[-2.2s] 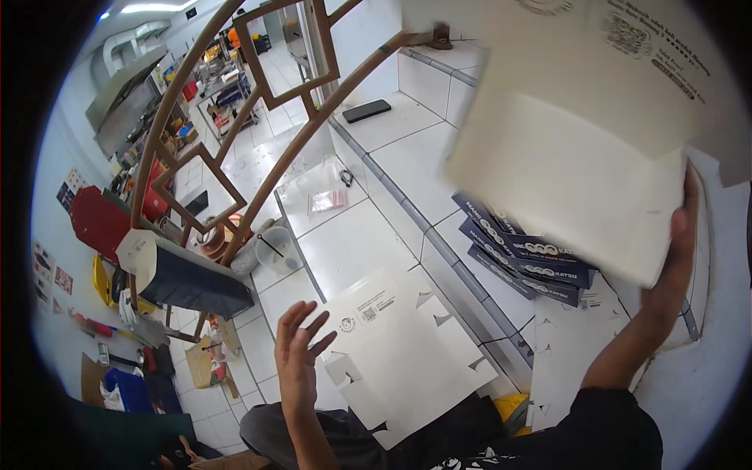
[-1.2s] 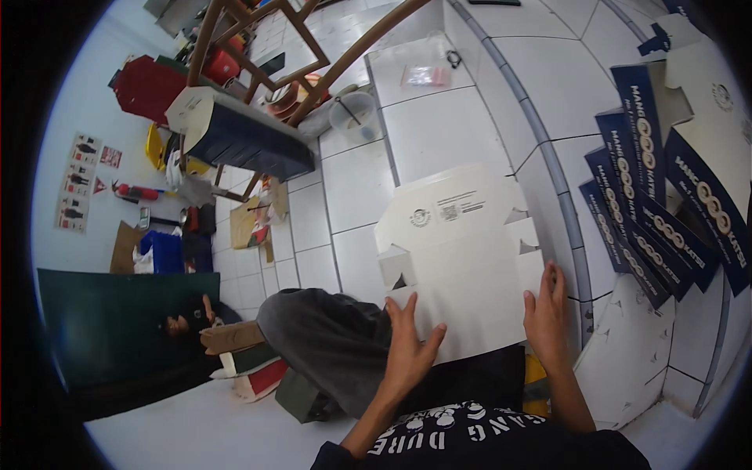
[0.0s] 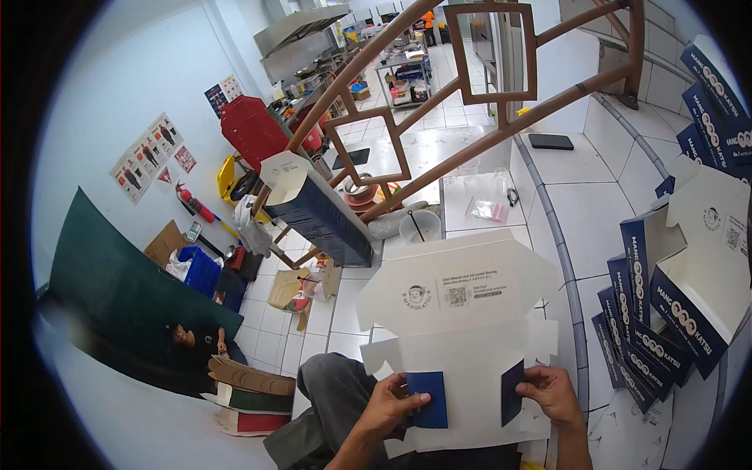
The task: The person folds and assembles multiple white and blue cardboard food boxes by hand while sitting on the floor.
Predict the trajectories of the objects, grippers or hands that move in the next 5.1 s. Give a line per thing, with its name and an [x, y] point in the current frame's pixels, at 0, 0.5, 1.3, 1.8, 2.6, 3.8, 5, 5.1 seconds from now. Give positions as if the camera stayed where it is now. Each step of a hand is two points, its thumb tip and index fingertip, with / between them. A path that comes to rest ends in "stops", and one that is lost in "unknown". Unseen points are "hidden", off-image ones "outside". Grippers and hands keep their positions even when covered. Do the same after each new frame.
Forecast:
white and blue cardboard food box: [458, 343] [419, 337] [355, 305] [324, 310] [325, 307] [360, 320] [421, 345] [420, 342]
left hand: [432, 396]/[425, 371] [395, 374]/[411, 362] [344, 355]/[358, 333] [309, 362]/[328, 336] [378, 373]/[340, 341] [373, 425]/[332, 365] [412, 361]/[351, 312] [407, 358]/[347, 308]
right hand: [518, 386]/[522, 375] [502, 369]/[514, 347] [462, 381]/[472, 343] [412, 376]/[424, 346] [413, 383]/[418, 352] [403, 420]/[402, 397] [421, 348]/[423, 326] [412, 358]/[416, 331]

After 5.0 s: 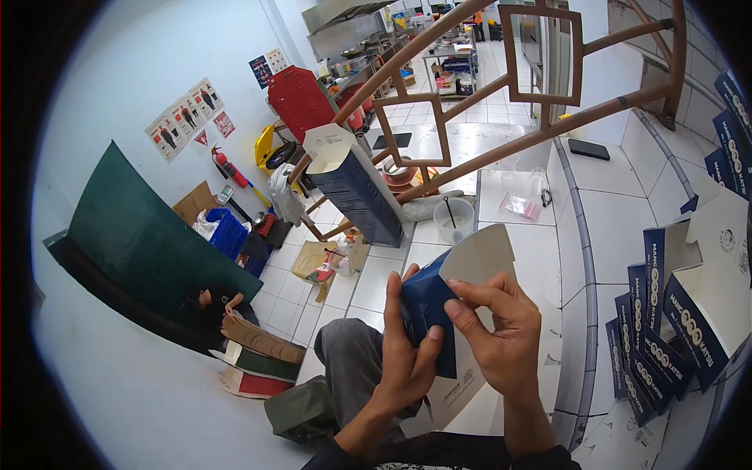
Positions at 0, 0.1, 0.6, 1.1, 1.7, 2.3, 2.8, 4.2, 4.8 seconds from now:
white and blue cardboard food box: [452, 308] [452, 304] [446, 278] [439, 282] [385, 296] [419, 276] [462, 268] [480, 299] [489, 300]
left hand: [439, 326]/[391, 271] [435, 322]/[387, 266] [310, 296]/[360, 262] [366, 300]/[390, 300] [344, 306]/[365, 298] [356, 298]/[364, 287] [436, 325]/[388, 299] [446, 371]/[439, 295] [472, 338]/[435, 285]
right hand: [453, 309]/[457, 289] [443, 319]/[451, 293] [430, 347]/[414, 335] [435, 369]/[418, 357] [453, 370]/[449, 343] [461, 337]/[453, 318] [471, 323]/[483, 307] [514, 311]/[497, 301] [486, 314]/[484, 300]

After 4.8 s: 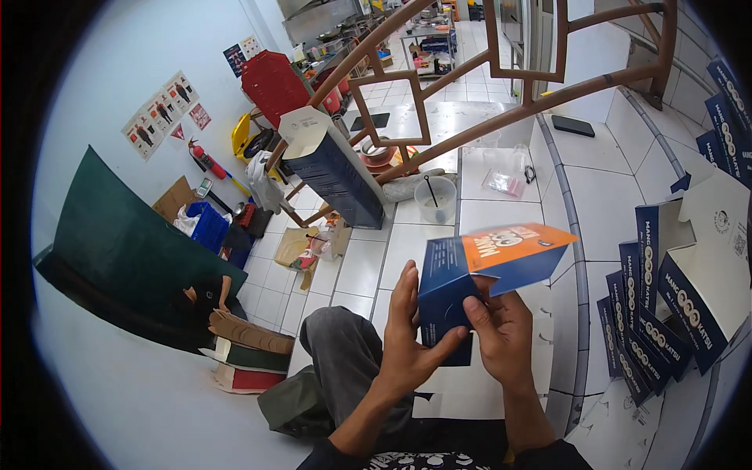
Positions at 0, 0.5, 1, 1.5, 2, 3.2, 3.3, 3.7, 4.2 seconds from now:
white and blue cardboard food box: [476, 282] [468, 300] [469, 311] [462, 315] [597, 237] [696, 234] stops
white and blue cardboard food box: [472, 378] [472, 378] [472, 378] [472, 378] [472, 378] [472, 378] [472, 378] [487, 338] [507, 309]
left hand: [460, 323]/[418, 268] [435, 323]/[412, 267] [432, 323]/[407, 276] [392, 309]/[385, 262] [414, 228]/[460, 212] [517, 277]/[515, 252] [458, 321]/[447, 295] [456, 397]/[435, 361] [429, 368]/[416, 338]
right hand: [474, 298]/[471, 282] [454, 314]/[461, 290] [435, 322]/[436, 303] [520, 301]/[523, 290] [672, 327]/[691, 269] [637, 362]/[661, 329] [559, 380]/[580, 352] [525, 392]/[551, 372] [566, 379]/[571, 367]

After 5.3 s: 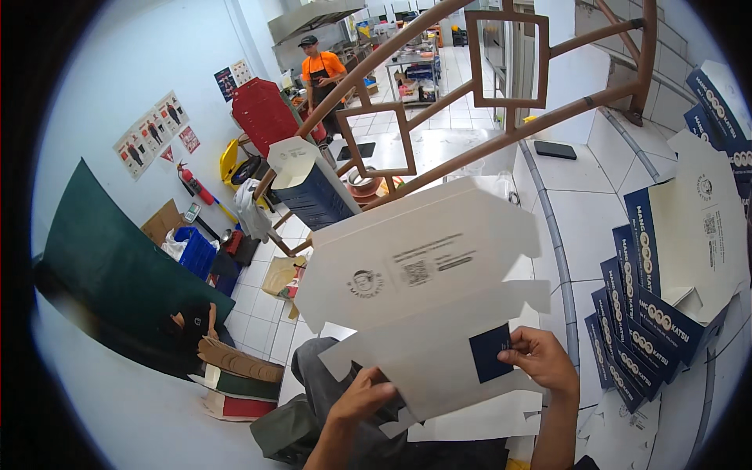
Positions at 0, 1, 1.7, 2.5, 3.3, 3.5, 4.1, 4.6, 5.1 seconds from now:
white and blue cardboard food box: [429, 300] [370, 290] [366, 288] [346, 310] [384, 314] [386, 310] [355, 318] [371, 297] [391, 295]
left hand: [402, 372]/[409, 362] [369, 341]/[390, 330] [357, 335]/[380, 323] [360, 331]/[381, 327] [457, 351]/[419, 322] [457, 354]/[418, 325] [430, 350]/[405, 343] [435, 356]/[408, 337] [380, 343]/[371, 305]
right hand: [502, 354]/[503, 348] [471, 368]/[478, 333] [440, 381]/[446, 332] [463, 380]/[454, 351] [461, 377]/[461, 359] [462, 377]/[459, 357] [457, 362]/[465, 344] [450, 366]/[454, 342] [466, 353]/[445, 339]

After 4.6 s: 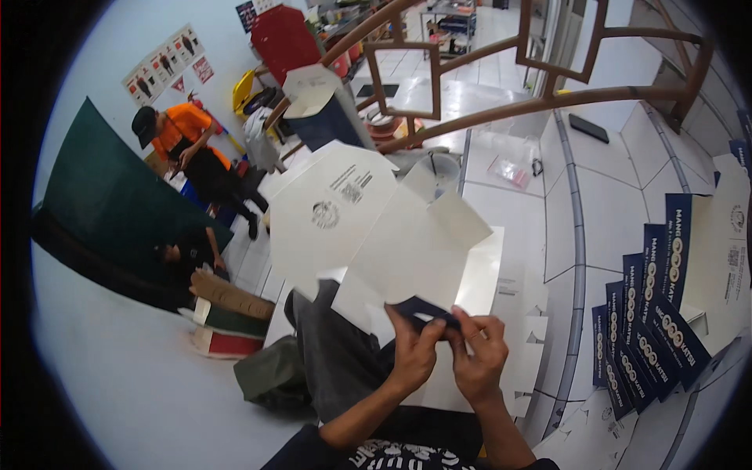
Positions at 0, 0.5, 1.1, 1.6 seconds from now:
white and blue cardboard food box: [388, 241] [411, 244] [450, 258] [457, 271]
left hand: [441, 317]/[415, 291] [387, 296]/[379, 249] [441, 351]/[433, 291] [464, 323]/[402, 248]
right hand: [454, 330]/[464, 305] [474, 319]/[456, 301] [447, 359]/[453, 338] [475, 296]/[477, 267]

